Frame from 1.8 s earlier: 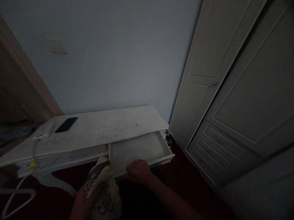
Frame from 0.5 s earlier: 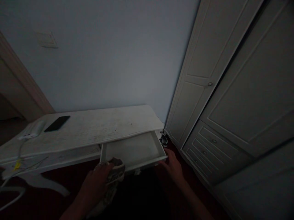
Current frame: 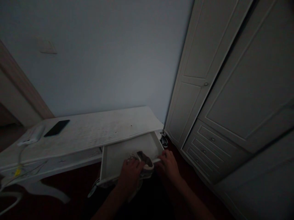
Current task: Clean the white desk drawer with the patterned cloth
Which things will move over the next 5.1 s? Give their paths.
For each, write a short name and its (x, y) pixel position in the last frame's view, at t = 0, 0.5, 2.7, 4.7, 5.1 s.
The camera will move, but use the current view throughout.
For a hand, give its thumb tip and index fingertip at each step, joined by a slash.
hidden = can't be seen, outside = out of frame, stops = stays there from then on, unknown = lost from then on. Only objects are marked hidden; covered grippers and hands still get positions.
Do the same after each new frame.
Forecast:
patterned cloth: (142, 167) (123, 173) (129, 149) (150, 155) (137, 160)
left hand: (137, 176)/(144, 164) (116, 182)/(127, 170) (133, 151)/(134, 146) (145, 162)/(153, 157) unknown
right hand: (160, 161)/(157, 159) (160, 162)/(157, 158) (159, 162)/(156, 159) (159, 161)/(161, 153) (159, 162)/(165, 149)

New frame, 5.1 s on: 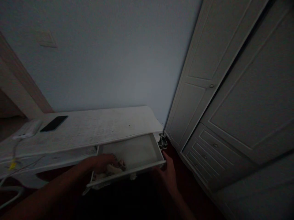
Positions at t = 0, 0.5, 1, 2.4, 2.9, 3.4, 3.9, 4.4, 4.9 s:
patterned cloth: (132, 163) (105, 173) (116, 171) (149, 156) (113, 165) (115, 166) (119, 167) (117, 162) (115, 162)
right hand: (155, 166)/(163, 152) (157, 165)/(158, 155) (156, 165)/(157, 157) (155, 165)/(157, 158) (157, 165)/(158, 158) (156, 168)/(159, 163) (133, 179)/(135, 172) (133, 175)/(137, 172) (137, 179)/(140, 174)

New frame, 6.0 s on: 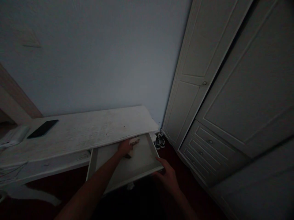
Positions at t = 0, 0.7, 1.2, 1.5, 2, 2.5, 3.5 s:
patterned cloth: (131, 147) (148, 160) (109, 172) (111, 158) (120, 150) (145, 152) (111, 159)
left hand: (132, 146)/(134, 138) (149, 168)/(152, 167) (105, 179)/(116, 174) (108, 167)/(116, 154) (122, 148)/(123, 142) (147, 158)/(148, 148) (112, 172)/(117, 155)

